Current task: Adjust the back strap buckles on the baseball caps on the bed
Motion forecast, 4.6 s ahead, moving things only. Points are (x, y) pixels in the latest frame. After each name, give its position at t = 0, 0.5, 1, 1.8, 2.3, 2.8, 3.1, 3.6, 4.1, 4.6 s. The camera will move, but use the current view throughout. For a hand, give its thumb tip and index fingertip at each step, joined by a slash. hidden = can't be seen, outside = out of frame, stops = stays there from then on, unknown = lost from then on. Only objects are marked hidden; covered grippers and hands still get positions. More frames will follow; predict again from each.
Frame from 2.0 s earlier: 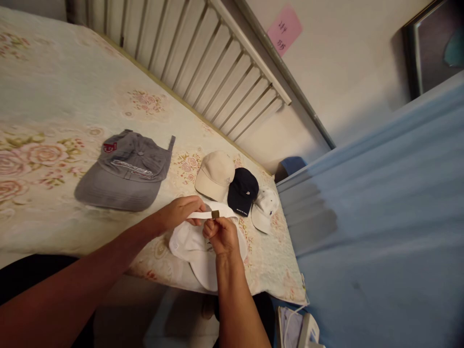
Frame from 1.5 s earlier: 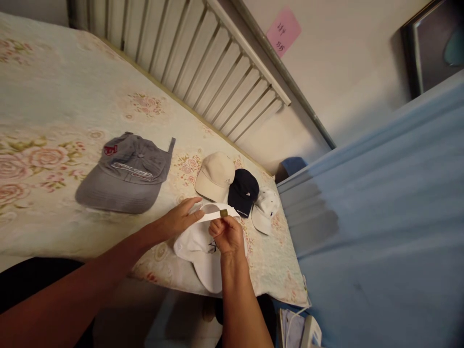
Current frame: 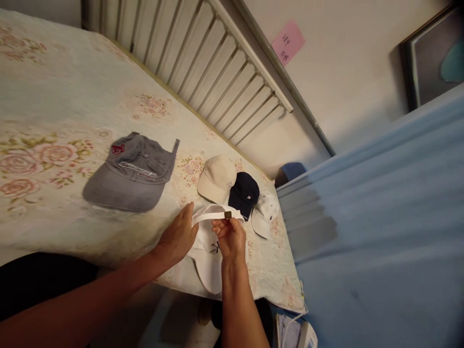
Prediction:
white CK baseball cap: (212, 246) (213, 244) (213, 243) (212, 245) (213, 244) (214, 245) (217, 247) (224, 247) (247, 253) (258, 261)
left hand: (195, 222)/(193, 204) (196, 222)/(194, 205) (199, 226)/(195, 204) (193, 223)/(198, 202) (195, 224)/(200, 204) (206, 240)/(208, 234) (182, 217)/(207, 216) (211, 222)/(217, 205) (242, 237)/(239, 212) (254, 247)/(245, 219)
right hand: (229, 217)/(226, 216) (232, 217)/(228, 216) (233, 204)/(220, 205) (228, 207)/(218, 205) (235, 214)/(230, 213) (233, 211)/(228, 210) (230, 214)/(228, 210) (250, 228)/(248, 222) (276, 249)/(272, 241) (299, 261)/(290, 255)

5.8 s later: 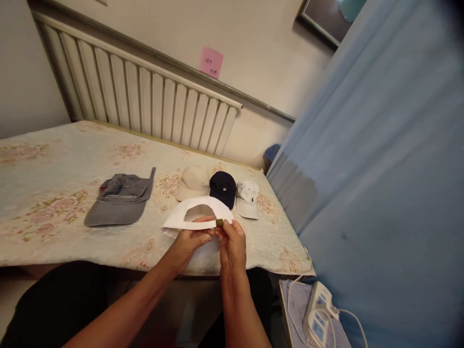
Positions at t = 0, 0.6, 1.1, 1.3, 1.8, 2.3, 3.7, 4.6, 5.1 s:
left hand: (210, 234)/(212, 218) (215, 229)/(214, 222) (215, 231)/(214, 223) (213, 229)/(213, 225) (213, 230)/(213, 226) (213, 230)/(212, 226) (175, 217)/(190, 208) (189, 225)/(195, 213) (187, 217)/(197, 207)
right hand: (224, 219)/(224, 221) (221, 222)/(221, 222) (219, 221)/(219, 220) (218, 222)/(218, 221) (219, 221)/(219, 221) (222, 222)/(223, 222) (217, 226)/(220, 218) (224, 226)/(225, 225) (223, 227)/(222, 221)

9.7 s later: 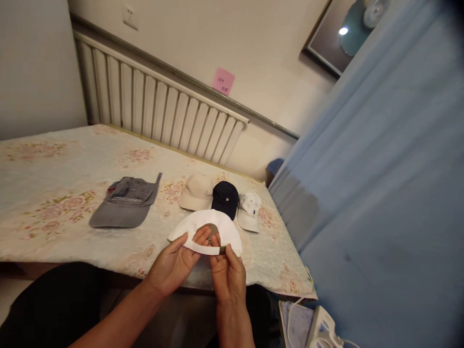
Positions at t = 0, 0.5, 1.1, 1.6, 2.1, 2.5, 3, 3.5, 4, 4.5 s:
white CK baseball cap: (207, 241) (207, 241) (207, 240) (207, 241) (207, 242) (204, 242) (201, 231) (191, 228) (189, 223) (191, 223)
left hand: (190, 235)/(201, 220) (189, 235)/(200, 223) (190, 235)/(199, 224) (191, 236)/(199, 226) (189, 246)/(200, 237) (177, 263)/(168, 265) (190, 240)/(192, 244) (182, 234)/(188, 234) (179, 227)/(184, 227) (177, 224)/(182, 225)
right hand: (227, 242)/(225, 235) (227, 243)/(226, 235) (227, 243)/(226, 234) (226, 243)/(225, 235) (226, 243)/(226, 236) (226, 240)/(227, 232) (218, 226)/(221, 221) (206, 212)/(210, 208) (206, 211)/(208, 211) (207, 225)/(208, 224)

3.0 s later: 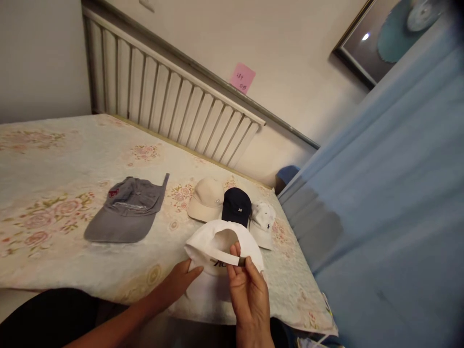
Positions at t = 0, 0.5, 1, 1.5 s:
white CK baseball cap: (220, 257) (208, 251) (205, 244) (205, 240)
left hand: (206, 267)/(207, 270) (196, 256)/(201, 254) (192, 247)/(196, 245) (190, 242)/(193, 241)
right hand: (246, 256)/(246, 247) (229, 234)/(231, 228) (230, 234)/(230, 233) (229, 251)/(228, 247)

